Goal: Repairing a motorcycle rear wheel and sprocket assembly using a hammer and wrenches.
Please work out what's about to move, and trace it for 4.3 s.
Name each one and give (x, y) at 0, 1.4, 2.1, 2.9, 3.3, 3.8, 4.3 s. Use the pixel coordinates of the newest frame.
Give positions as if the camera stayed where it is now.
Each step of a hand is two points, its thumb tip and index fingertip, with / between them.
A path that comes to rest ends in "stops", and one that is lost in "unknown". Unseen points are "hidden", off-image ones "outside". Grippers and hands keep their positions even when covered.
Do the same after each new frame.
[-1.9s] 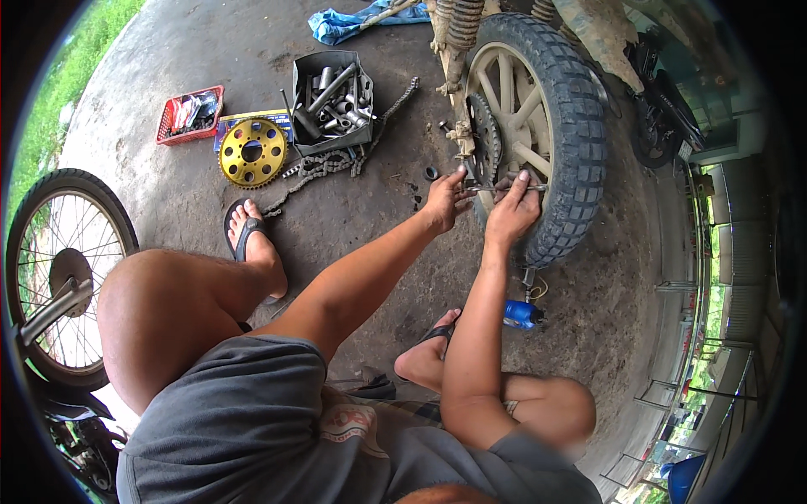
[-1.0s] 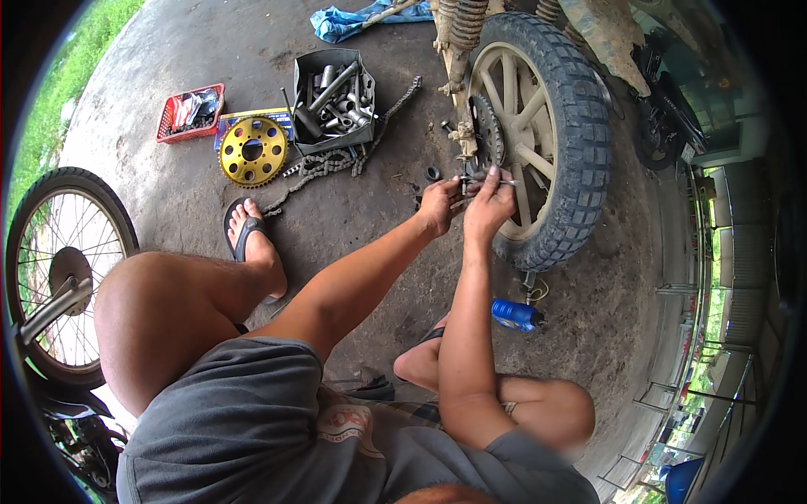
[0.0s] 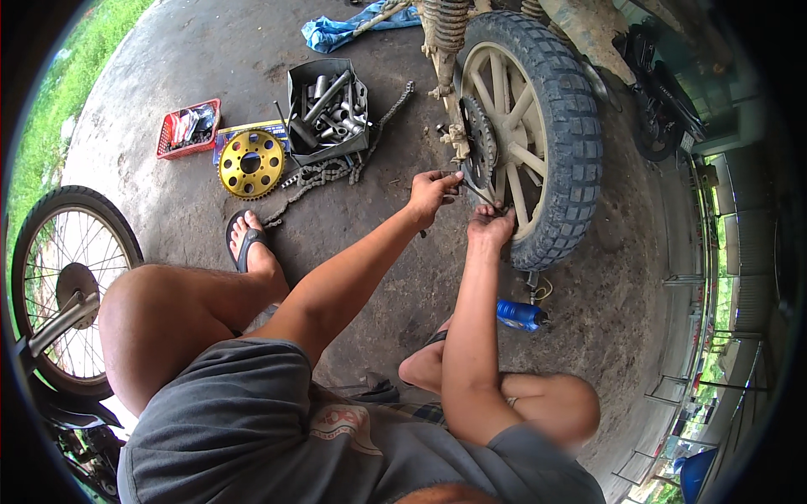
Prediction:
long silver combination wrench: (482, 194) (465, 214) (495, 200) (435, 205) (476, 201) (423, 181) (474, 202)
left hand: (461, 173)/(457, 179) (462, 182)/(450, 186) (454, 181)/(454, 186) (374, 203)/(382, 207) (425, 182)/(430, 189) (421, 190)/(425, 195) (428, 188)/(430, 196)
right hand: (516, 208)/(503, 205) (486, 202)/(475, 205) (517, 196)/(497, 195) (417, 210)/(416, 201) (501, 218)/(487, 210) (401, 183)/(401, 178) (499, 216)/(485, 208)

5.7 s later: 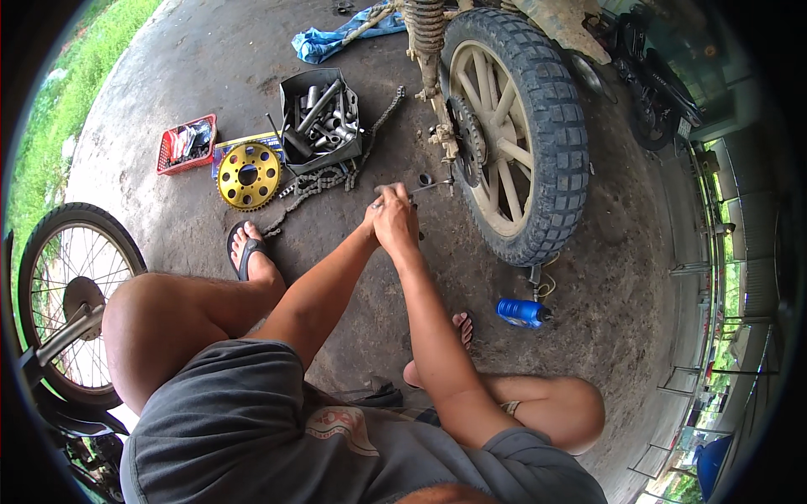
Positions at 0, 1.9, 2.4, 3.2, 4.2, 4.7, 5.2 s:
long silver combination wrench: (417, 192) (416, 194) (478, 208) (475, 203) (419, 189) (433, 222) (422, 231)
left hand: (396, 194)/(395, 196) (384, 195)/(381, 194) (403, 189)/(414, 198) (432, 178)/(441, 190) (383, 177)/(406, 186) (455, 180)/(448, 188) (448, 176)/(456, 182)
right hand: (394, 192)/(399, 186) (377, 207)/(383, 191) (497, 211)/(483, 205) (496, 210)/(480, 209) (399, 192)/(402, 191) (430, 226)/(428, 237) (403, 236)/(418, 226)

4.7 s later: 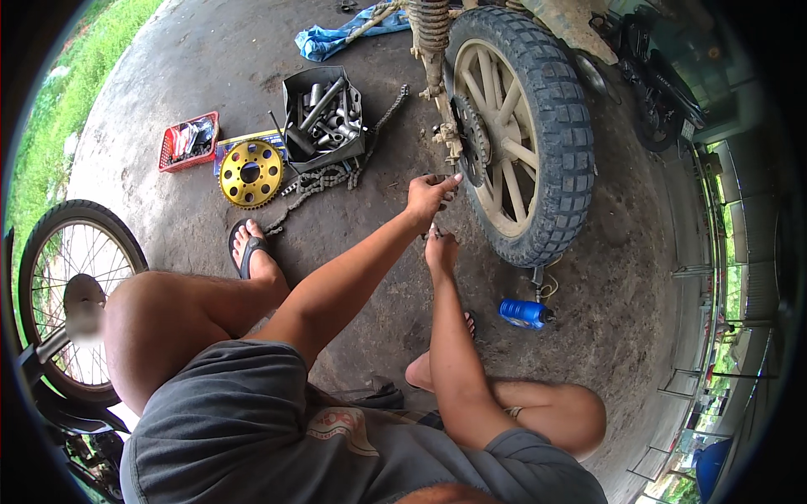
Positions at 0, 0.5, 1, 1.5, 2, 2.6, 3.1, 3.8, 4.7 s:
long silver combination wrench: (436, 222) (425, 230) (413, 238) (415, 249) stops
T-shaped steel hammer: (323, 105) (323, 105) (323, 105) (323, 105) (329, 105) (353, 149) (466, 141) (625, 161) (555, 170)
left hand: (459, 180)/(452, 187) (452, 175)/(459, 181) (416, 173)/(413, 178) (312, 132)/(313, 127) (312, 145)/(315, 138) (383, 72)/(375, 87) (479, 18)/(469, 52) (423, 135)/(431, 147) (427, 141)/(432, 151)
right hand: (432, 226)/(431, 236) (405, 236)/(421, 226) (395, 240)/(405, 230) (378, 246)/(384, 244) (378, 242)/(384, 240) (340, 164)/(365, 137) (386, 167)/(399, 158) (605, 173)/(602, 178) (543, 170)/(543, 179)

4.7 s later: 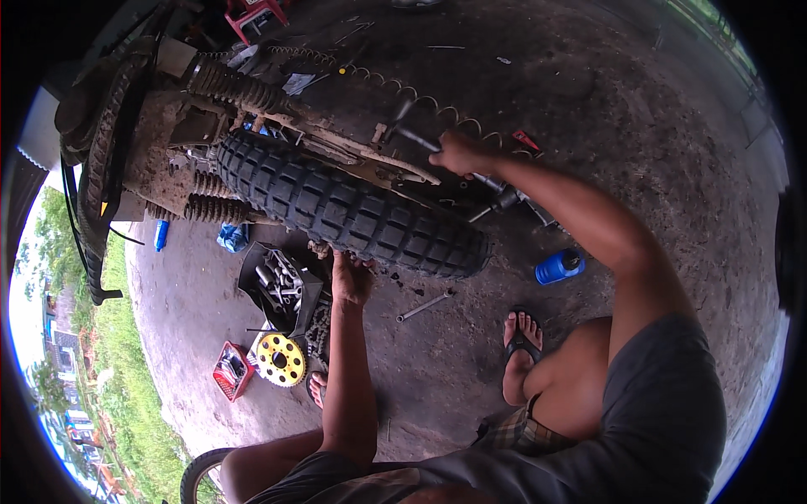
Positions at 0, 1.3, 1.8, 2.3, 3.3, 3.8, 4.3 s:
T-shaped steel hammer: (431, 146) (470, 154) (534, 249) (434, 321) (418, 340) stops
second silver wrench: hidden hidden hidden hidden (310, 286) (375, 292) (378, 285)
left hand: (336, 242)/(350, 241) (337, 242)/(350, 250) (359, 268)/(364, 263) (304, 290)/(298, 284) (299, 273)/(288, 266) (357, 265)/(355, 257) (377, 248)/(383, 242)
right hand: (433, 151)/(446, 153) (466, 167)/(475, 170) (521, 258)/(529, 255) (440, 339)/(445, 321) (314, 295)/(313, 271) (359, 286)/(353, 275) (355, 292)/(347, 280)

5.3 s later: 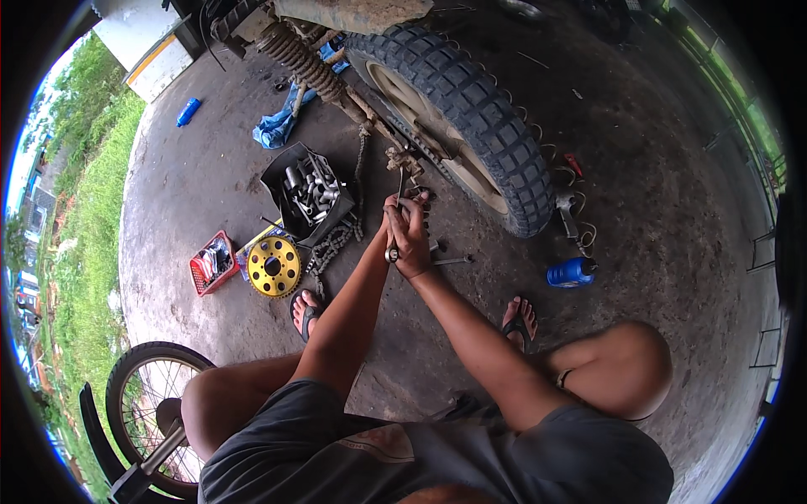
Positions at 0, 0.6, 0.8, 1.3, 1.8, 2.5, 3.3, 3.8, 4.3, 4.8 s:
second silver wrench: (397, 220) (412, 217) (420, 217) (435, 209) (430, 198) (430, 198) (430, 194) stops
left hand: (416, 206)/(422, 203) (419, 199)/(421, 197) (416, 200)/(421, 196) (421, 199)/(427, 196) (418, 197)/(424, 200) (410, 188)/(422, 186) (434, 195)/(423, 192) (440, 192)/(422, 192) (426, 188)/(422, 186) (428, 187)/(421, 191)
right hand: (390, 223)/(388, 202) (407, 208)/(405, 198) (419, 206)/(410, 200) (441, 196)/(431, 193) (438, 196)/(435, 196) (457, 196)/(459, 200) (467, 205)/(485, 186) (485, 193)/(488, 187) (494, 186)/(489, 179) (499, 181)/(497, 169)

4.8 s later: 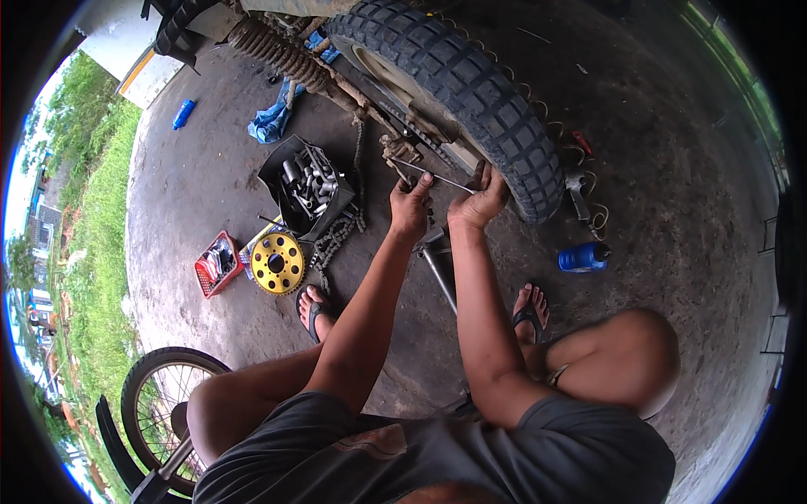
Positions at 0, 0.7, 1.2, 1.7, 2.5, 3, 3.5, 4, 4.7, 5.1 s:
T-shaped steel hammer: (441, 275) (441, 275) (445, 284) (446, 288) (372, 236) (370, 200) (363, 203) (364, 203) (360, 198) (355, 189)
second silver wrench: (435, 176) (434, 168) (365, 172) (345, 120) (327, 132) (331, 128) (329, 133) (328, 139) hidden hidden
left hand: (429, 173)/(422, 177) (422, 175)/(415, 185) (342, 170)/(357, 161) (358, 95)/(357, 123) (331, 110)/(347, 132) (318, 115)/(337, 132) (318, 123)/(335, 137) (323, 116)/(337, 131) (349, 105)/(355, 120) (357, 96)/(362, 123)
right hand: (504, 165)/(501, 152) (496, 154)/(485, 149) (381, 166)/(385, 159) (428, 249)/(439, 240) (379, 196)/(384, 212) (367, 192)/(372, 217) (358, 206)/(364, 223) (355, 208)/(362, 222) (347, 204)/(353, 220) (332, 196)/(336, 212)

